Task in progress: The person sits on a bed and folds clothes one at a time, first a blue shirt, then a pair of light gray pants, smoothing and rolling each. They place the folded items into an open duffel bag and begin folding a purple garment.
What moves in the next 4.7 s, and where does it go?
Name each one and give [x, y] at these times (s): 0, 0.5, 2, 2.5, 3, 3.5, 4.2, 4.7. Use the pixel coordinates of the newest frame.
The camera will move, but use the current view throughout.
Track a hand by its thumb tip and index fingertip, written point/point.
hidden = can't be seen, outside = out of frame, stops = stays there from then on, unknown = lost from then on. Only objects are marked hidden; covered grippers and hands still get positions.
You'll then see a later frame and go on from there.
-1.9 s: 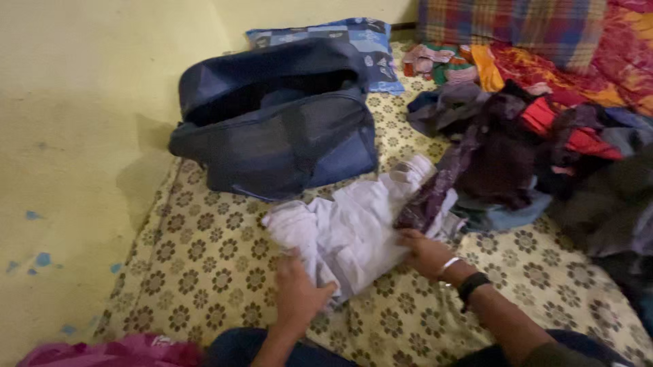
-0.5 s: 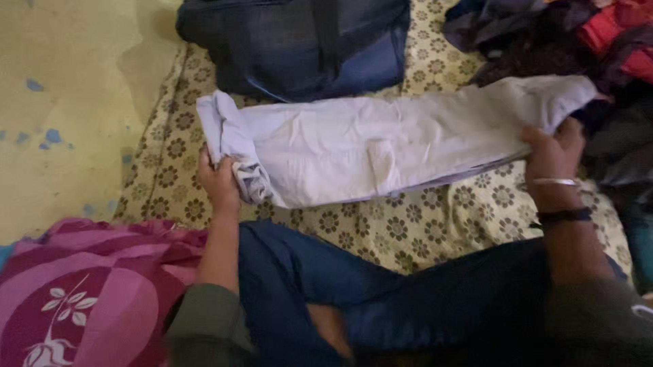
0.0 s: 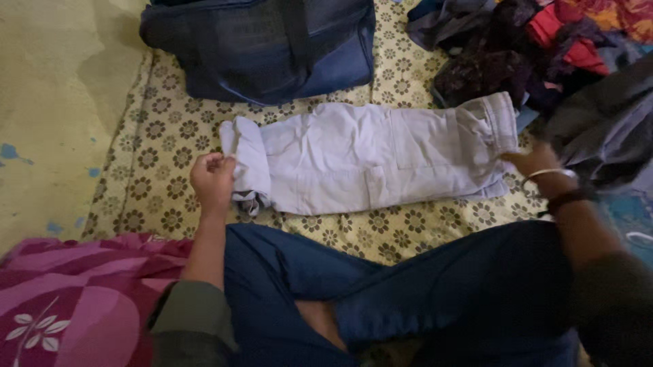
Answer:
light gray cargo pants: [372, 158] [370, 160] [387, 158] stops
left hand: [236, 151]/[229, 150] [271, 192]/[238, 167] [161, 156]/[153, 150] [214, 192]/[162, 179] [190, 187]/[176, 186] [212, 185]/[191, 169] [198, 197]/[172, 200] [196, 193]/[177, 184]
right hand: [497, 148]/[522, 147] [512, 186]/[490, 158] [551, 153]/[574, 124] [541, 178]/[562, 166] [545, 148]/[566, 148] [540, 148]/[559, 156] [550, 137]/[625, 150] [546, 137]/[599, 123]

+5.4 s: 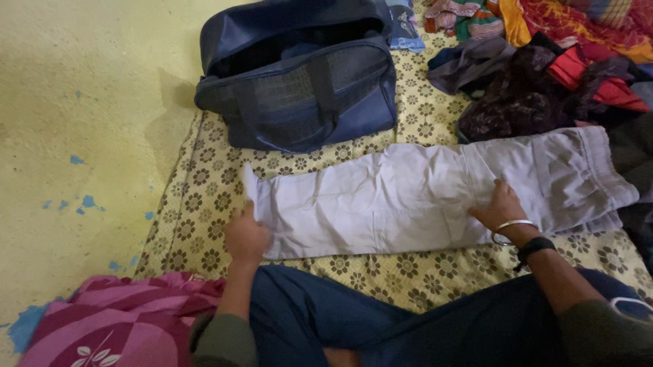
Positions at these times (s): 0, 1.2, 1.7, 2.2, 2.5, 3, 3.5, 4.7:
left hand: [260, 224]/[249, 198] [293, 220]/[287, 217] [286, 219]/[276, 191] [299, 214]/[283, 196] [277, 213]/[260, 204] [271, 219]/[256, 220] [246, 209]/[237, 203] [301, 220]/[285, 200]
right hand: [466, 208]/[497, 175] [452, 233]/[461, 195] [455, 234]/[462, 197] [454, 233]/[463, 198] [455, 232]/[463, 195] [452, 231]/[464, 194] [447, 233]/[462, 189] [445, 235]/[464, 187]

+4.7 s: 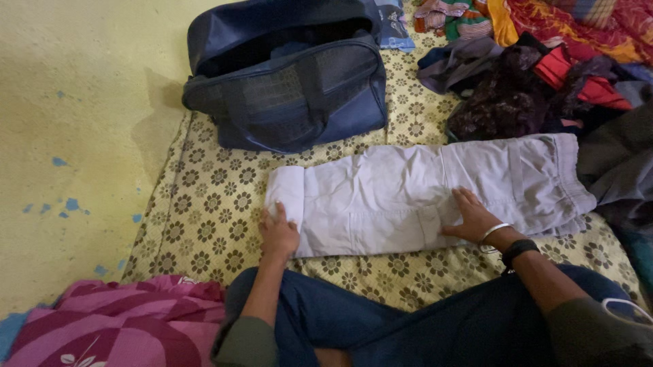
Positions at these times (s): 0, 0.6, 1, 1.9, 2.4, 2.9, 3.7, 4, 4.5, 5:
light gray cargo pants: [423, 199] [424, 198] [424, 197] [408, 203] [420, 202] [424, 201] [425, 204] [425, 205] [417, 204] [379, 210]
left hand: [293, 220]/[277, 200] [286, 217]/[271, 211] [284, 213]/[280, 210] [276, 219]/[257, 216] [320, 225]/[304, 212] [315, 211]/[308, 199] [329, 217]/[316, 196] [309, 213]/[293, 199] [295, 203]/[292, 202] [265, 211]/[246, 215]
right hand: [436, 233]/[455, 185] [438, 233]/[456, 188] [442, 231]/[456, 187] [439, 232]/[452, 188] [438, 235]/[451, 191] [422, 240]/[427, 197] [454, 189]/[467, 174] [518, 180]/[553, 182] [519, 182]/[539, 195] [475, 207]/[470, 201]

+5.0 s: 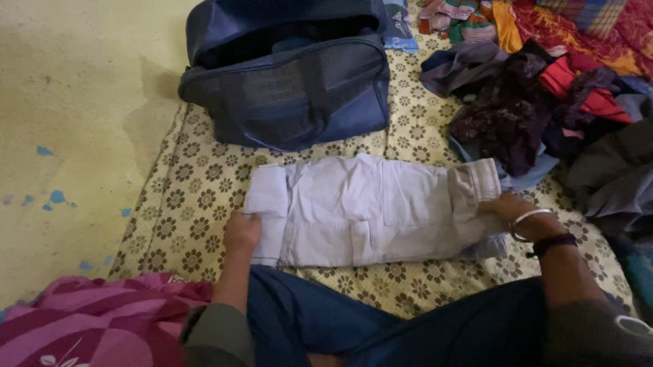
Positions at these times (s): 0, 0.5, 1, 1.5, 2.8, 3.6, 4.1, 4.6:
light gray cargo pants: [375, 212] [361, 211] [345, 212] [344, 211] [343, 212] [346, 212] [361, 219] [354, 218]
left hand: [260, 209]/[240, 212] [261, 213]/[242, 213] [262, 214]/[241, 211] [263, 214]/[241, 211] [262, 214]/[241, 210] [261, 214]/[244, 211] [275, 232]/[267, 238] [288, 232]/[265, 224]
right hand: [471, 213]/[466, 207] [447, 209]/[464, 182] [405, 239]/[414, 221] [391, 240]/[404, 204] [424, 210]/[418, 203] [427, 219]/[435, 222] [442, 222]/[463, 215] [428, 218]/[448, 212]

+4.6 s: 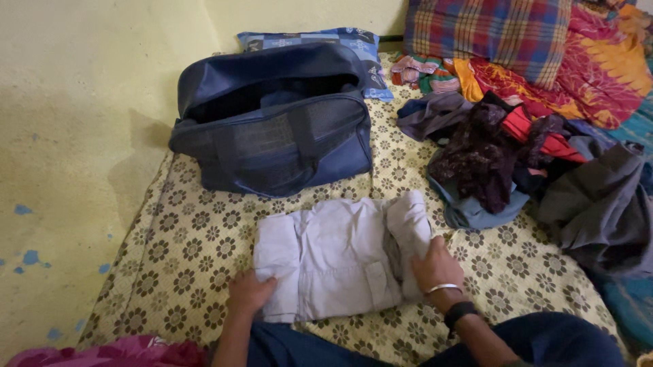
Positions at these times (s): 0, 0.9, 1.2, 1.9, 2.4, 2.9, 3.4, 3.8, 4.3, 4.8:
light gray cargo pants: [343, 258] [329, 259] [330, 261] [328, 261] [330, 260] [328, 262] [328, 264] [327, 262] [328, 261] [357, 260]
left hand: [276, 276]/[252, 270] [280, 277]/[255, 270] [280, 278]/[253, 270] [277, 279]/[251, 271] [278, 277]/[252, 270] [277, 280]/[253, 276] [277, 283]/[251, 278] [277, 281]/[255, 278] [276, 265]/[245, 254] [296, 268]/[281, 253]
right hand: [415, 255]/[434, 248] [365, 261]/[370, 241] [364, 262]/[366, 233] [355, 262]/[359, 231] [347, 258]/[359, 230] [346, 260]/[359, 233] [343, 259]/[356, 231] [356, 253]/[360, 234] [382, 262]/[396, 255] [407, 258]/[416, 252]

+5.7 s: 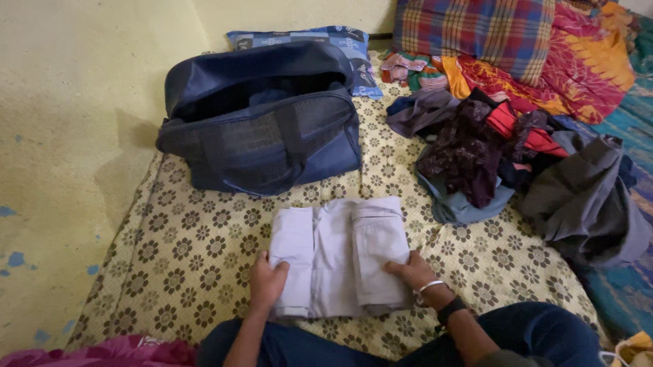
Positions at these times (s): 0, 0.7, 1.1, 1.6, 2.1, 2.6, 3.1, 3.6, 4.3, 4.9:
light gray cargo pants: [339, 258] [344, 258] [345, 259] [341, 258] [347, 258] [358, 255] [360, 256] [358, 255] [358, 250] [345, 241]
left hand: [287, 262]/[275, 255] [296, 266]/[282, 250] [300, 267]/[286, 251] [288, 267]/[269, 253] [303, 270]/[293, 250] [332, 287]/[329, 261] [346, 285]/[338, 258] [353, 276]/[350, 247] [349, 273]/[343, 247] [342, 281]/[343, 246]
right hand: [386, 266]/[402, 259] [384, 267]/[399, 260] [385, 266]/[401, 260] [384, 267]/[401, 262] [384, 266]/[400, 261] [383, 266]/[400, 260] [382, 266]/[399, 261] [381, 268]/[402, 263] [375, 265]/[397, 255] [343, 301]/[364, 249]

